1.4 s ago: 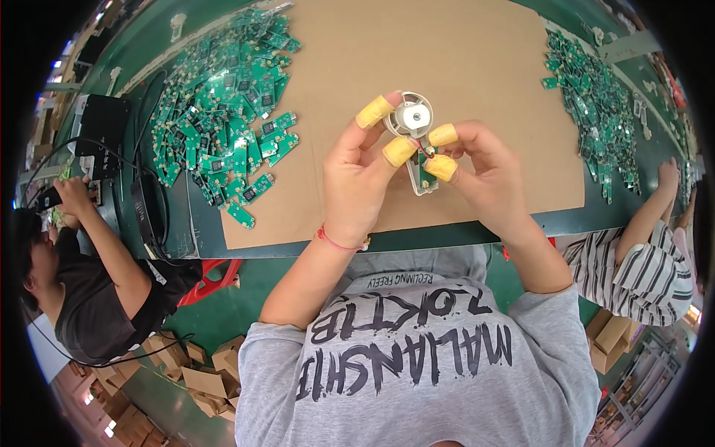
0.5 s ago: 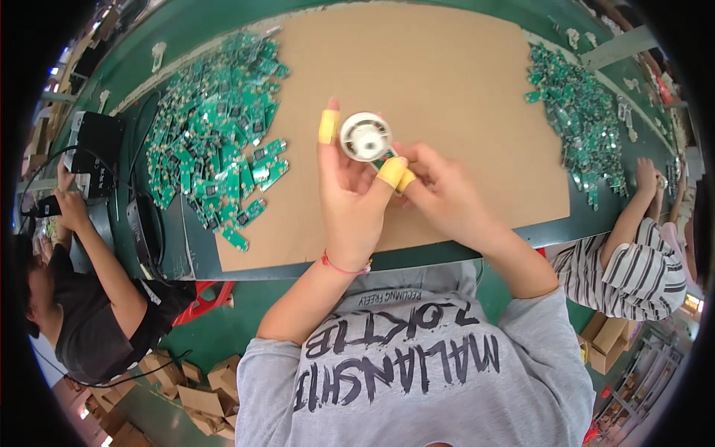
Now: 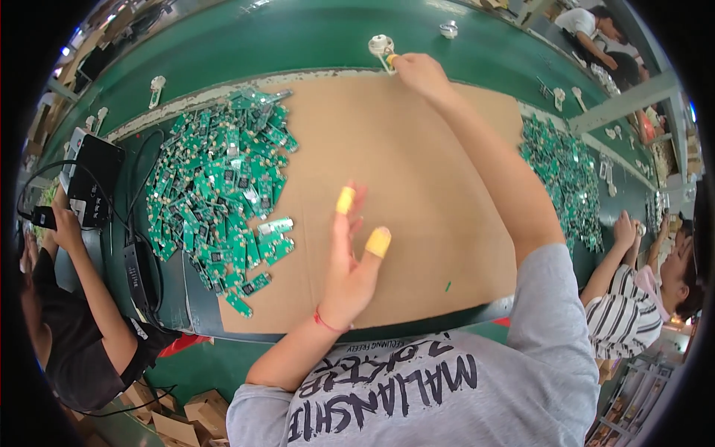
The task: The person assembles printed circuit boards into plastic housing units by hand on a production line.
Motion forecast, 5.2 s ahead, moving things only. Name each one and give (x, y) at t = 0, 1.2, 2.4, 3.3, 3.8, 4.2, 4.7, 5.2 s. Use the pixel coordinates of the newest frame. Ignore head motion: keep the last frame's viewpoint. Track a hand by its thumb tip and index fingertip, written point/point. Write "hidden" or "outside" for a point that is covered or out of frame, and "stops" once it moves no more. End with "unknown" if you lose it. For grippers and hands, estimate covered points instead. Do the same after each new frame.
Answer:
white plastic fan housing: (448, 30) (423, 260) (389, 290) (412, 325) (411, 360) (410, 368) (402, 354) (408, 324)
green circuit board: hidden hidden hidden (363, 268) (411, 307) (413, 312) (410, 305) (394, 321)
left hand: (386, 233)/(350, 185) (387, 266)/(392, 248) (315, 238)/(316, 222) (350, 266)/(355, 251) (393, 285)/(403, 271) (394, 287)/(402, 276) (388, 289)/(398, 271) (393, 267)/(409, 250)
right hand: (393, 61)/(396, 76) (444, 221)/(421, 219) (402, 282)/(396, 278) (409, 278)/(403, 278) (417, 294)/(405, 299) (420, 299)/(408, 303) (410, 289)/(400, 291) (402, 305)/(407, 295)

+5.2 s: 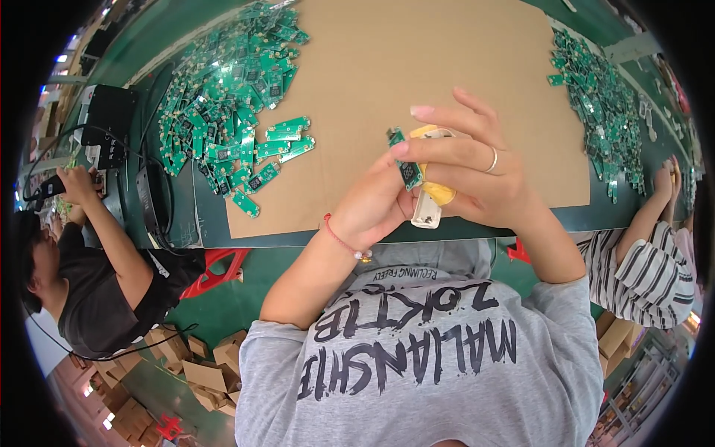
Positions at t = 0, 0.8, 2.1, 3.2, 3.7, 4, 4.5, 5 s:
white plastic fan housing: (430, 190) (417, 139) (400, 110) outside outside hidden hidden hidden
green circuit board: (404, 159) (436, 166) (415, 152) outside outside hidden hidden hidden
white plastic fan housing: hidden hidden hidden outside outside (415, 110) (444, 137) (441, 146)
left hand: (415, 149)/(435, 137) (416, 143)/(387, 86) (423, 120)/(376, 66) (393, 128)/(389, 95) (383, 115)/(390, 96) (415, 137)/(420, 106) (423, 182)/(447, 141) (414, 194)/(437, 150)
right hand: (427, 188)/(432, 172) (443, 158)/(438, 132) (417, 145)/(410, 142) outside (472, 5)/outside (448, 115)/(435, 92) (444, 137)/(432, 120) (451, 139)/(433, 131)

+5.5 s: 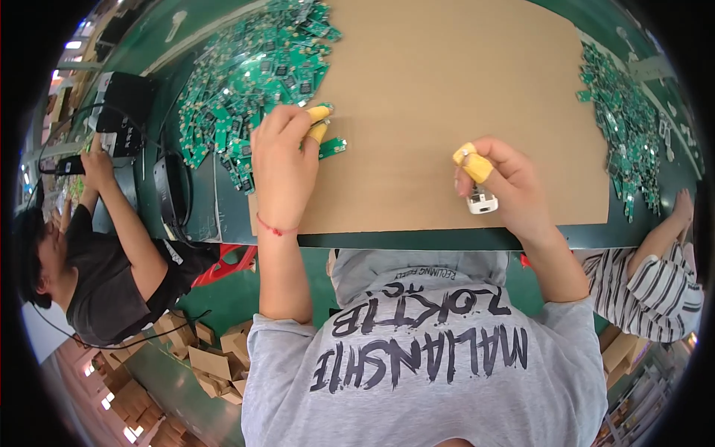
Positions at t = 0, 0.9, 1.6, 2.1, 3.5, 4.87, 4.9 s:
white plastic fan housing: (480, 198) (486, 228) (482, 231) (453, 197) (437, 148) outside outside
green circuit board: (324, 113) (457, 156) (464, 169) (461, 141) (450, 173) outside outside
left hand: (318, 134)/(326, 117) (434, 171)/(453, 143) (429, 179)/(451, 161) (443, 161)/(451, 137) (434, 144)/(416, 92) (430, 145)/(410, 99) (430, 144)/(413, 99)
right hand: (472, 160)/(456, 160) (473, 170)/(459, 183) (478, 172)/(461, 184) (473, 177)/(473, 170) (464, 176)/(462, 148) outside outside

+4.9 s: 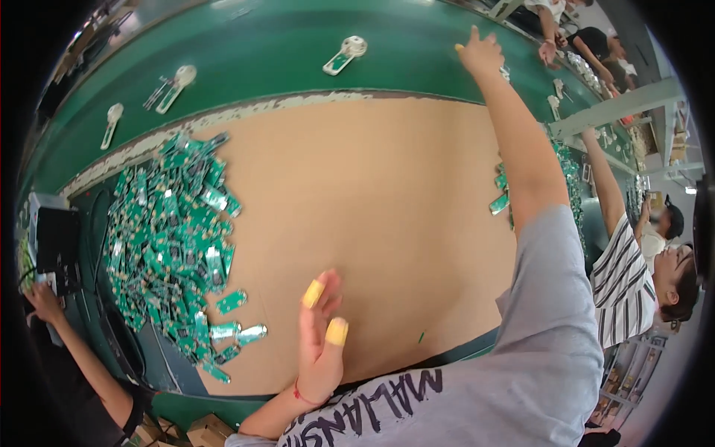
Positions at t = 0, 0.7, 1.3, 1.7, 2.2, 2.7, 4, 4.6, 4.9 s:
white plastic fan housing: hidden (404, 192) (391, 348) (383, 347) (371, 358) (377, 363) (396, 411) (399, 417) (398, 406)
green circuit board: (231, 302) (231, 302) (231, 302) (231, 302) (231, 302) (261, 290) (378, 366) (383, 380) (383, 373)
left hand: (344, 320)/(323, 272) (360, 315)/(361, 288) (361, 339)/(362, 332) (355, 340)/(357, 335) (346, 332)/(344, 322) (255, 298)/(258, 282) (362, 350)/(378, 337) (365, 357)/(380, 347) (360, 351)/(372, 336)
right hand: (456, 47)/(470, 35) (438, 157)/(411, 142) (416, 307)/(394, 299) (403, 313)/(380, 305) (381, 321)/(367, 308) (382, 324)/(377, 318) (390, 357)/(382, 366) (394, 358)/(384, 368) (393, 351)/(383, 358)

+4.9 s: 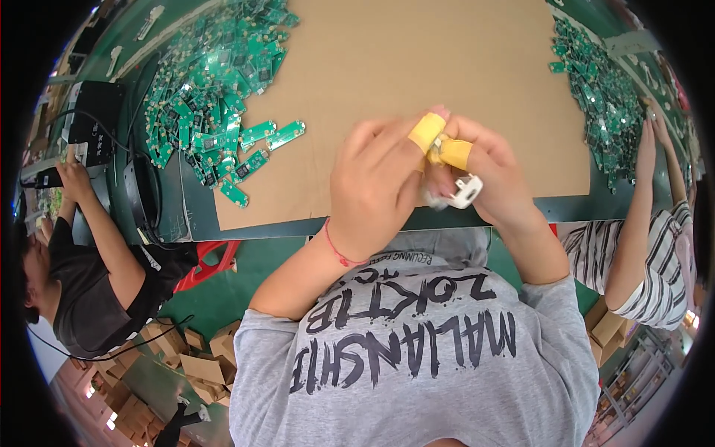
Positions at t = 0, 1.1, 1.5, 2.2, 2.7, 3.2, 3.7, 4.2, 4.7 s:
white plastic fan housing: (456, 194) (411, 135) (411, 130) (400, 98) outside outside stops
green circuit board: (436, 143) (429, 161) (425, 158) (398, 119) outside outside stops
left hand: (408, 157)/(423, 112) (412, 129)/(385, 68) (411, 126)/(389, 72) (410, 114)/(371, 58) (416, 127)/(385, 75) (387, 128)/(379, 95) (401, 126)/(402, 98) (425, 123)/(430, 91) (405, 146)/(416, 120)
right hand: (449, 146)/(436, 155) (436, 155)/(433, 126) (433, 149)/(429, 123) (412, 137)/(407, 131) outside outside outside outside outside

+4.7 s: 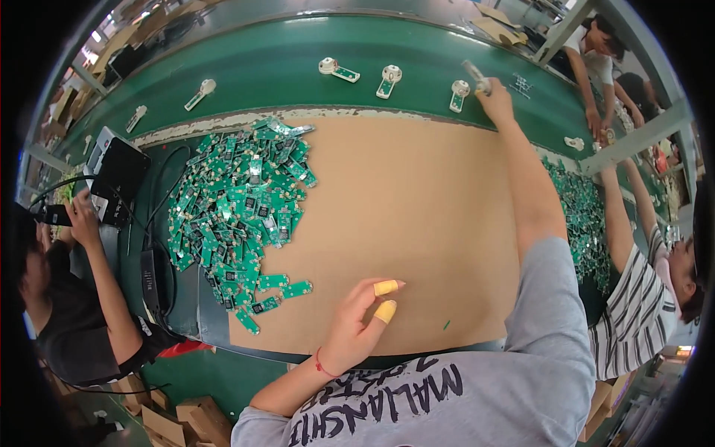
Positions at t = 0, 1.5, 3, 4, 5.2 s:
white plastic fan housing: (477, 77) (403, 346) (406, 373) (404, 372) (382, 313)
green circuit board: (296, 289) (328, 277) (400, 319) (406, 324) (404, 329)
left hand: (388, 307)/(399, 287) (326, 287)/(326, 266) (385, 316)/(391, 310) (382, 324)/(393, 314) (387, 301)/(371, 249)
right hand: (475, 93)/(484, 82) (407, 317)/(405, 310) (414, 319)/(405, 330) (413, 326)/(404, 331) (415, 318)/(416, 304)

